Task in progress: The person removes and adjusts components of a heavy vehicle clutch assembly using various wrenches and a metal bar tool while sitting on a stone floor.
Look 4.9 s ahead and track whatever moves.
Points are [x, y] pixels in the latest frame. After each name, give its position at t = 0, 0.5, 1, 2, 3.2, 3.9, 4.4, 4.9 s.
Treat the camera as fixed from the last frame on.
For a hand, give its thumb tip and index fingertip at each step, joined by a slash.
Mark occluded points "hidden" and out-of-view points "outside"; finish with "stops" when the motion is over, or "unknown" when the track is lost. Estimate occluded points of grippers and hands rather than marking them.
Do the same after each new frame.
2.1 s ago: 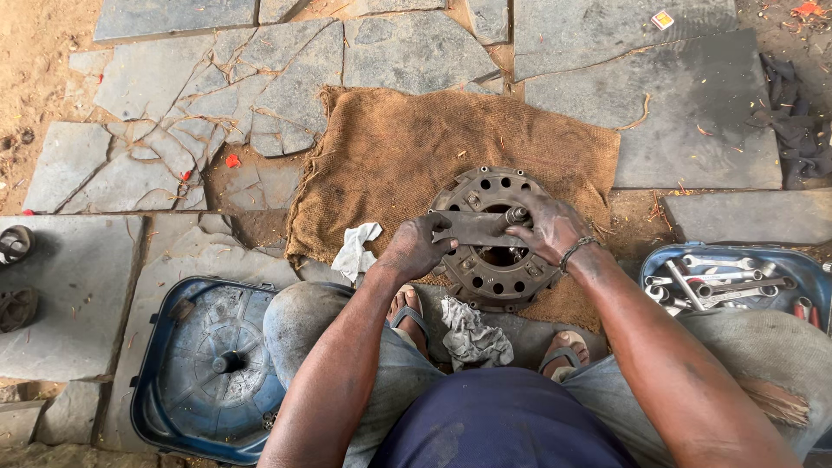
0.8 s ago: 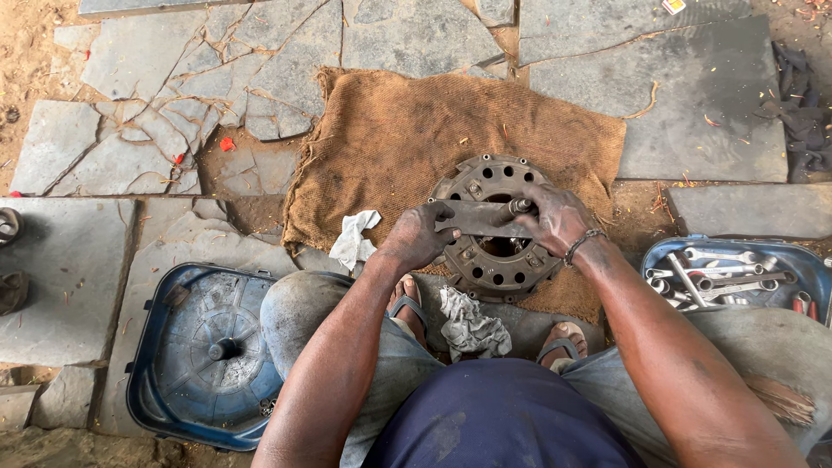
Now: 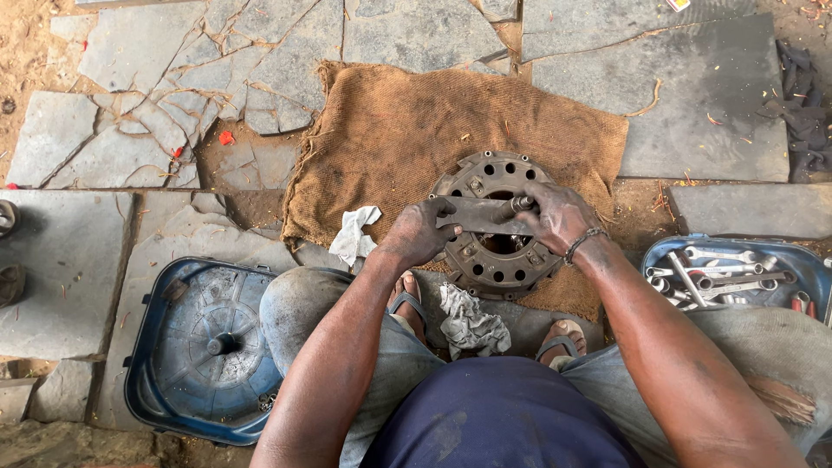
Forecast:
flat metal bar with threaded bolt and nut: [487, 216] [488, 216] [487, 218] [488, 218] [487, 225] [484, 224] [507, 222] [514, 206]
left hand: [461, 231]/[450, 213] [461, 231]/[450, 214] [463, 233]/[451, 215] [464, 235]/[452, 217] [463, 242]/[451, 225] [461, 244]/[449, 227] [533, 229]/[526, 191] [523, 212]/[530, 210]
right hand: [508, 216]/[515, 188] [514, 217]/[516, 188] [511, 218]/[525, 198] [521, 221]/[536, 210] [517, 222]/[533, 217] [517, 216]/[533, 207] [584, 213]/[577, 232] [557, 238]/[554, 265]

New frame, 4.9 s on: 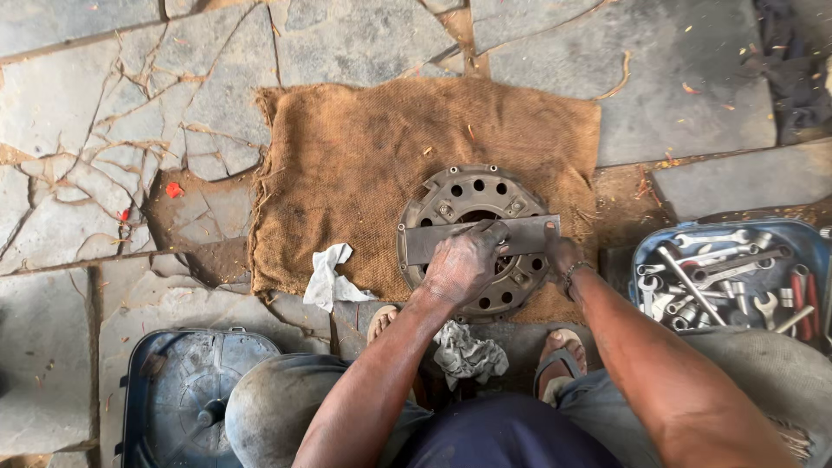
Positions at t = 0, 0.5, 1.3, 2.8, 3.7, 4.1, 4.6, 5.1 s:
flat metal bar with threaded bolt and nut: [482, 238] [471, 229] [474, 231] [475, 249] [476, 254] [478, 264] [479, 276] [478, 271]
left hand: [494, 246]/[502, 239] [469, 242]/[484, 229] [490, 253]/[489, 237] [418, 278]/[403, 234] [385, 275]/[406, 301] [393, 285]/[412, 300] [391, 284]/[409, 293] [392, 277]/[409, 290]
right hand: [544, 225]/[544, 250] [548, 241]/[549, 245] [563, 237]/[553, 253] [551, 259]/[559, 259] [547, 210]/[554, 220] [530, 207]/[537, 218] [526, 222]/[527, 229] [516, 214]/[520, 230]

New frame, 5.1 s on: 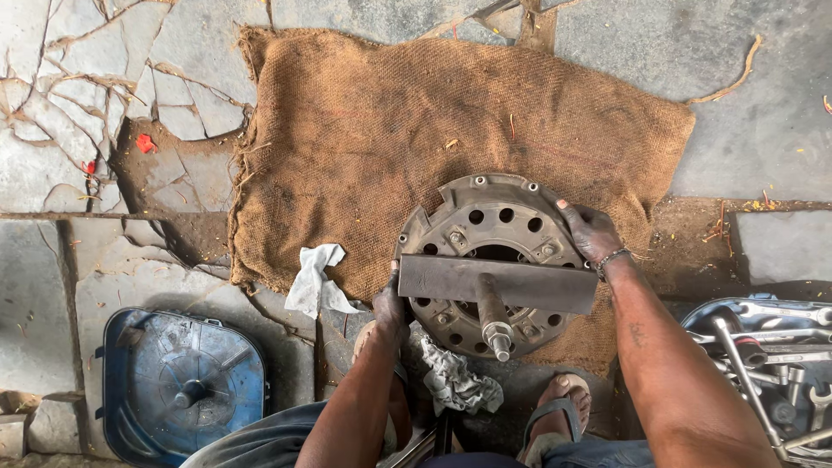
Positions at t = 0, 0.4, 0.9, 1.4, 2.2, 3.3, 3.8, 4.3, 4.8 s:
flat metal bar with threaded bolt and nut: [497, 283] [497, 283] [495, 282] [493, 280] [501, 292] [496, 290] [484, 294] [500, 308] [511, 306]
left hand: [394, 264]/[413, 275] [394, 263]/[413, 274] [392, 256]/[414, 266] [388, 256]/[408, 261] [387, 251]/[407, 264] [393, 235]/[407, 258] [409, 248]/[394, 245] [531, 340]/[513, 296] [509, 351]/[494, 315]
right hand: [561, 206]/[560, 218] [563, 202]/[563, 209] [566, 204]/[568, 216] [562, 200]/[561, 215] [560, 193]/[564, 216] [578, 251]/[584, 234] [499, 336]/[500, 294] [563, 355]/[583, 284] outside

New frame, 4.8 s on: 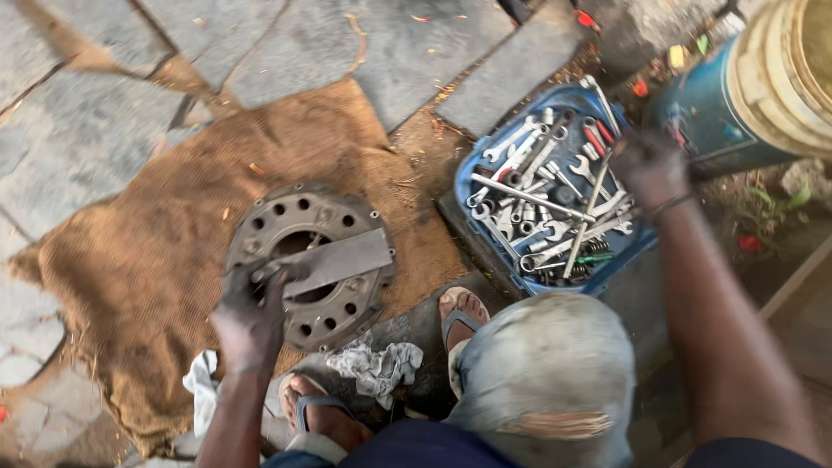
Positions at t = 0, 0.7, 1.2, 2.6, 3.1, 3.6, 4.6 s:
flat metal bar with threaded bolt and nut: [316, 266] [313, 269] [318, 268] [322, 265] [326, 258] [321, 267] [334, 279]
large silver open-ended wrench: hidden hidden hidden [532, 239] [538, 251] [524, 250] [437, 243]
left hand: [285, 276]/[263, 265] [272, 279]/[258, 267] [272, 283]/[255, 272] [280, 277]/[264, 264] [282, 270]/[267, 258] [303, 254]/[288, 243] [282, 323]/[258, 299]
right hand: [618, 150]/[621, 138] [543, 234]/[540, 233] [565, 235]/[563, 231] [530, 232]/[533, 224] [531, 245]/[541, 234] [568, 247]/[561, 240] [448, 254]/[419, 247]

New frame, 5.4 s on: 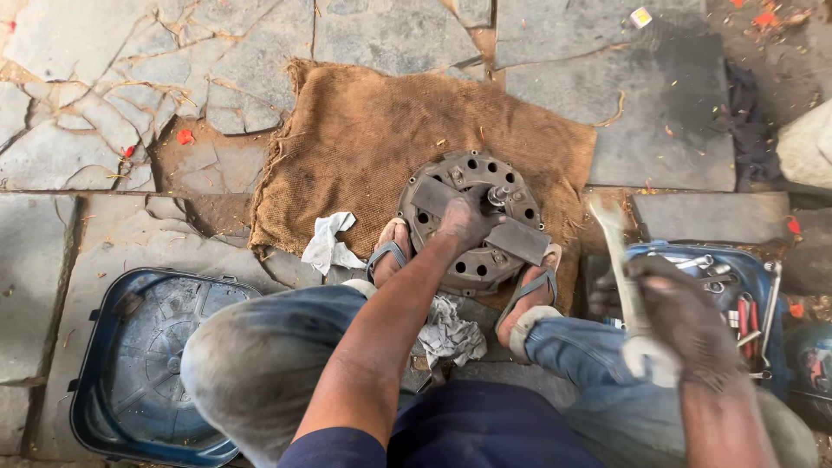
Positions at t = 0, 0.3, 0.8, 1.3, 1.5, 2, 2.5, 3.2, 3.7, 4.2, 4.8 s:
flat metal bar with threaded bolt and nut: [478, 218] [477, 217] [480, 212] [479, 210] [484, 209] [486, 215] [488, 213] [489, 208] [496, 223] [486, 219] [493, 212]
large silver open-ended wrench: [629, 289] [586, 216] [565, 181] [570, 258] [586, 202] [569, 242] [597, 247] [577, 200] [501, 278] [585, 239] [578, 169]
left hand: [506, 217]/[492, 188] [497, 220]/[491, 204] [499, 222]/[498, 206] [499, 222]/[492, 207] [503, 216]/[500, 200] [505, 221]/[492, 214] [511, 220]/[497, 210] [508, 225]/[501, 209] [499, 235]/[490, 221] [507, 233]/[499, 203] [508, 227]/[510, 209]
right hand: [642, 282]/[630, 267] [560, 207]/[577, 228] [534, 194]/[568, 201] [546, 235]/[551, 266] [551, 203]/[582, 217] [544, 232]/[562, 251] [559, 227]/[582, 259] [566, 215]/[592, 210] [499, 272]/[497, 294] [587, 242]/[596, 268] [559, 182]/[595, 175]

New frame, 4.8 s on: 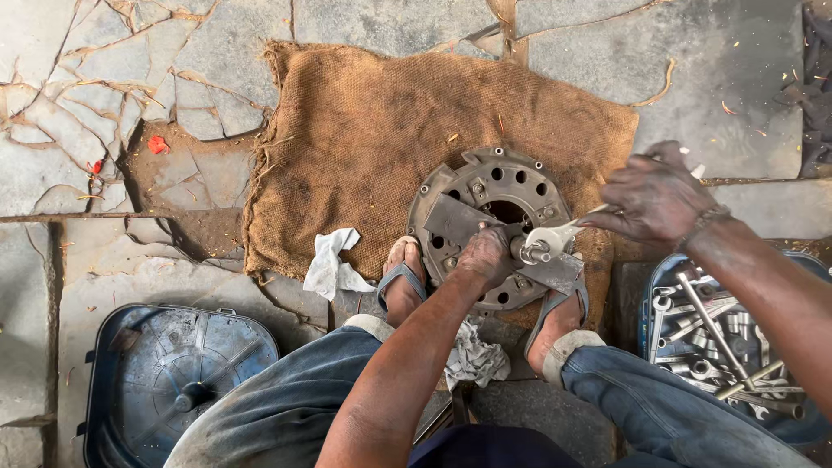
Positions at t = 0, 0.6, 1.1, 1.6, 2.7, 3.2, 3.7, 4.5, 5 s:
large silver open-ended wrench: [611, 208] [599, 279] [584, 302] [490, 347] [599, 224] [610, 282] [575, 325] [462, 328] [617, 235]
left hand: [521, 263]/[525, 240] [520, 254]/[519, 224] [582, 243]/[567, 248] [556, 260]/[549, 238] [575, 285]/[538, 238] [578, 272]/[565, 251] [587, 261]/[574, 259] [538, 197]/[540, 212] [524, 193]/[523, 202]
right hand: [587, 223]/[632, 217] [590, 293]/[624, 300] [573, 317]/[583, 345] [466, 365]/[464, 383] [576, 250]/[625, 233] [602, 302]/[637, 291] [578, 356]/[586, 368] [438, 344]/[421, 358] [610, 244]/[631, 252]

